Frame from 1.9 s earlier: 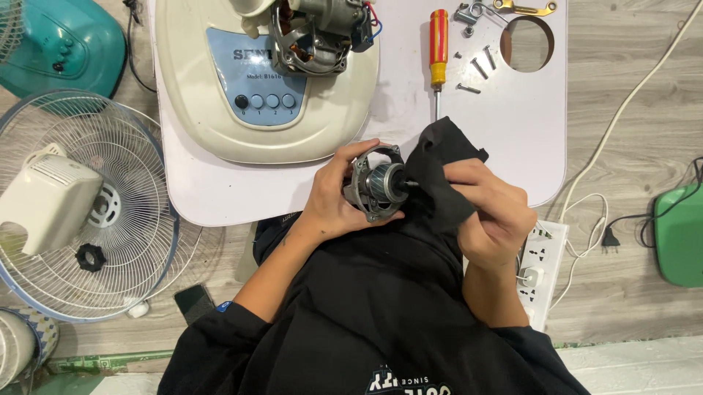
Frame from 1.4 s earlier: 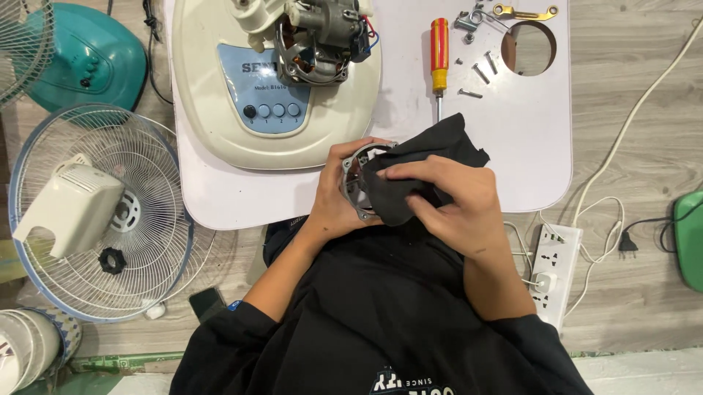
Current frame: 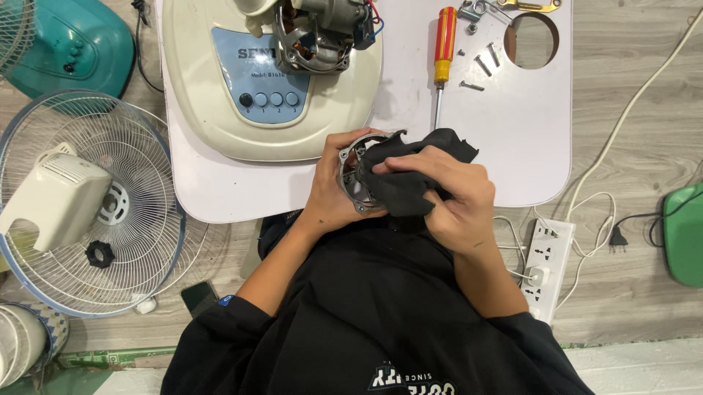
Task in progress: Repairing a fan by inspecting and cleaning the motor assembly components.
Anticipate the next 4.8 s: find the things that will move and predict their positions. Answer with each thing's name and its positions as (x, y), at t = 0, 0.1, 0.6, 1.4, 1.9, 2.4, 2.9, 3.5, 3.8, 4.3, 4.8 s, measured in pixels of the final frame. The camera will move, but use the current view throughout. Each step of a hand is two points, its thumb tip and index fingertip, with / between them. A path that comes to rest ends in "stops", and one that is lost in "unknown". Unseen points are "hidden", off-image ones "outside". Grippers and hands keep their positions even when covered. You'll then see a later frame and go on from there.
black cleaning cloth: (415, 179) (415, 183) (418, 183) (431, 168) (439, 173) (434, 172) (518, 177) (525, 113) (521, 118) stops
rotor with shaft and metal end cover: (364, 173) (364, 174) (367, 173) (378, 167) (385, 169) (380, 175) (374, 171) (356, 163) (352, 164) (360, 170) (404, 218)
left hand: (399, 202)/(364, 127) (399, 202)/(364, 129) (399, 205)/(366, 131) (399, 194)/(367, 124) (403, 201)/(374, 129) (414, 213)/(384, 129) (396, 222)/(375, 132) (359, 208)/(362, 137) (353, 211)/(366, 137) (363, 228)/(371, 140) (400, 277)/(426, 178)
right hand: (400, 177)/(389, 166) (402, 180)/(390, 171) (411, 178)/(392, 169) (414, 169)/(422, 163) (433, 174)/(446, 168) (417, 177)/(427, 165) (621, 177)/(634, 159) (474, 174)/(480, 130) (477, 160)/(486, 131) (430, 211)/(424, 203) (433, 204)/(386, 212)

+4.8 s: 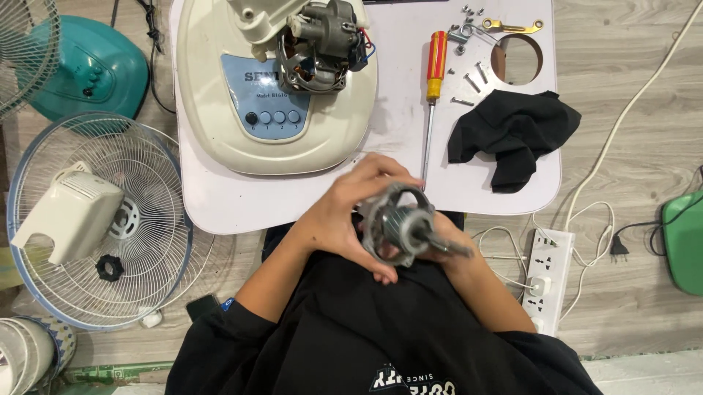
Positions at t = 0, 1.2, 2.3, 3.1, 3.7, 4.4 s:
rotor with shaft and metal end cover: (402, 225) (414, 218) (410, 210) (412, 209) (445, 174) (428, 155)
fan motor stator with gearbox: (319, 49) (334, 42) (330, 45) (329, 61) (293, 128) (281, 141)
left hand: (397, 280)/(419, 185) (354, 99)/(307, 21) (350, 75)/(281, 25) (346, 91)/(297, 37) (317, 187)/(293, 134) (288, 203)/(314, 96)
right hand: (431, 212)/(387, 222) (466, 203)/(383, 197) (459, 203)/(387, 186) (461, 204)/(390, 183) (503, 191)/(438, 141) (463, 200)/(447, 123)

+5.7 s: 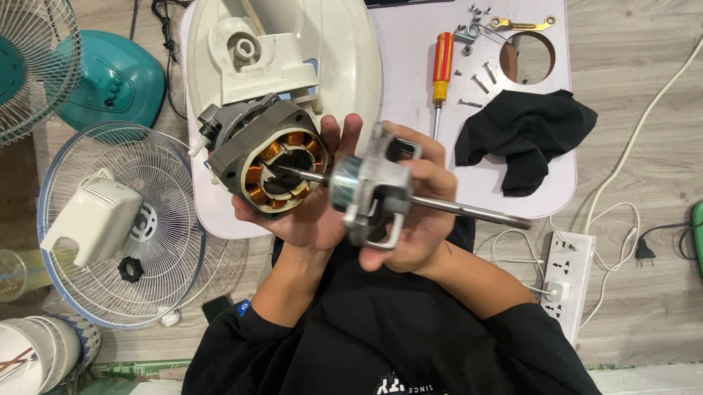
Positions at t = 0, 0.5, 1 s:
rotor with shaft and metal end cover: (371, 189) (346, 170) (356, 166)
left hand: (234, 202)/(297, 117) (251, 209)/(287, 144) (279, 208)/(311, 141)
right hand: (361, 265)/(399, 165) (328, 240)/(370, 150) (350, 240)/(386, 138)

